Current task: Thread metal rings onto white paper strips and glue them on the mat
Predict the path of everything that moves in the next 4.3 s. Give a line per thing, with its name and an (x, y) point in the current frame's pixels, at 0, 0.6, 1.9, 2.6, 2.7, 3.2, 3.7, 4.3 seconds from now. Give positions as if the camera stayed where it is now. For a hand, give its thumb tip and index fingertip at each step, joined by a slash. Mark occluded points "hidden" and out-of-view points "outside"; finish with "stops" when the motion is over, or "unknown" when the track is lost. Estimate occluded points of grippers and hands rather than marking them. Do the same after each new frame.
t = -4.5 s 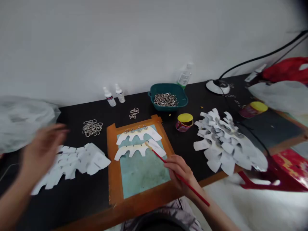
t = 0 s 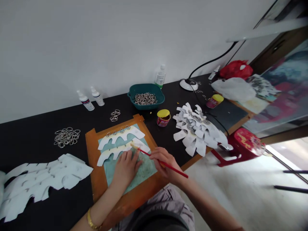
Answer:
red paintbrush: (160, 161) (161, 152) (161, 151) (154, 153) (154, 152) (144, 156) (162, 149) (161, 150)
left hand: (139, 160)/(139, 149) (140, 160)/(139, 148) (140, 161)/(137, 150) (141, 164)/(137, 153) (139, 164)/(136, 154) (131, 169)/(127, 157) (132, 170)/(129, 156) (133, 171)/(129, 156)
right hand: (156, 158)/(150, 159) (159, 151)/(155, 152) (157, 150)/(154, 153) (151, 151)/(147, 154) (151, 151)/(147, 155) (141, 154)/(137, 158) (158, 148)/(154, 151) (157, 149)/(153, 151)

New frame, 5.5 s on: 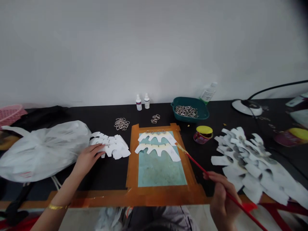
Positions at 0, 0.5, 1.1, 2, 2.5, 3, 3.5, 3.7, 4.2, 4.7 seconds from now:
red paintbrush: (219, 186) (243, 199) (275, 203) (241, 134) (248, 134) (246, 145) (278, 136) outside outside (185, 180)
white notched paper strip: (108, 146) (148, 168) (159, 160) (161, 162) (161, 162) (161, 162) (161, 162) (161, 162) (161, 162) (155, 164)
left hand: (105, 151)/(104, 147) (138, 170)/(143, 168) (172, 158)/(174, 149) (208, 140)/(206, 117) (207, 139)/(205, 117) (208, 139)/(205, 117) (207, 138)/(207, 117) (206, 138)/(206, 118) (202, 158)/(203, 138) (140, 180)/(142, 169)
right hand: (217, 184)/(210, 179) (236, 189)/(225, 184) (272, 198)/(259, 190) (236, 130)/(230, 134) (252, 128)/(242, 133) (263, 140)/(252, 146) outside/(289, 140) outside outside (189, 180)/(181, 178)

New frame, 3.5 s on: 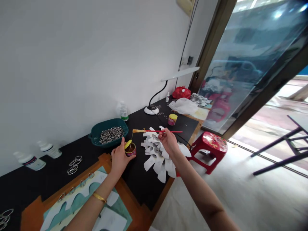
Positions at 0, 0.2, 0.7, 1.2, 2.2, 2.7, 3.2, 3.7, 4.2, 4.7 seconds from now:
red paintbrush: (158, 132) (161, 116) (162, 107) outside outside outside outside outside outside outside
white notched paper strip: (102, 221) (102, 221) (102, 221) outside stops
left hand: (134, 153)/(124, 136) (133, 154)/(123, 137) (132, 180)/(125, 160) outside outside outside unknown
right hand: (167, 125)/(163, 131) (169, 109)/(167, 115) (175, 101)/(170, 109) outside outside outside outside outside outside outside

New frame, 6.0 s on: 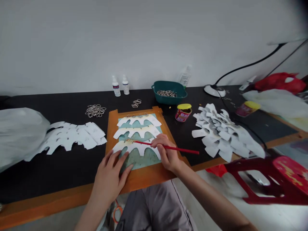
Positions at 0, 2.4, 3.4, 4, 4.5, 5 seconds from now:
red paintbrush: (162, 146) (285, 119) (227, 99) (221, 112) (257, 75) outside
left hand: (129, 166)/(128, 153) (154, 139)/(156, 126) (184, 115)/(182, 102) (180, 114)/(182, 105) (158, 136)/(162, 135) (147, 167)/(154, 164)
right hand: (159, 146)/(153, 148) (287, 113)/(263, 119) (233, 92)/(224, 100) (229, 108)/(230, 110) (267, 77)/(276, 78) outside

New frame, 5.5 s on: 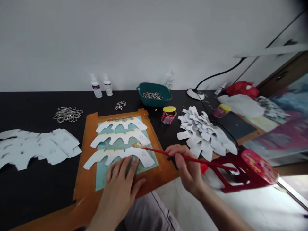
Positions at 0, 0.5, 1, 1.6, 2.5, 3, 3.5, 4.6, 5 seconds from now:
red paintbrush: (184, 157) (173, 154) (171, 150) (180, 148) (178, 148) (176, 150) (181, 150) (168, 157) (170, 154)
right hand: (177, 154)/(170, 157) (169, 152)/(163, 156) (165, 146)/(159, 150) (171, 144)/(165, 148) (167, 145)/(162, 150) (167, 147)/(163, 152) (170, 148)/(165, 152) (163, 153)/(158, 158) (165, 151)/(160, 156)

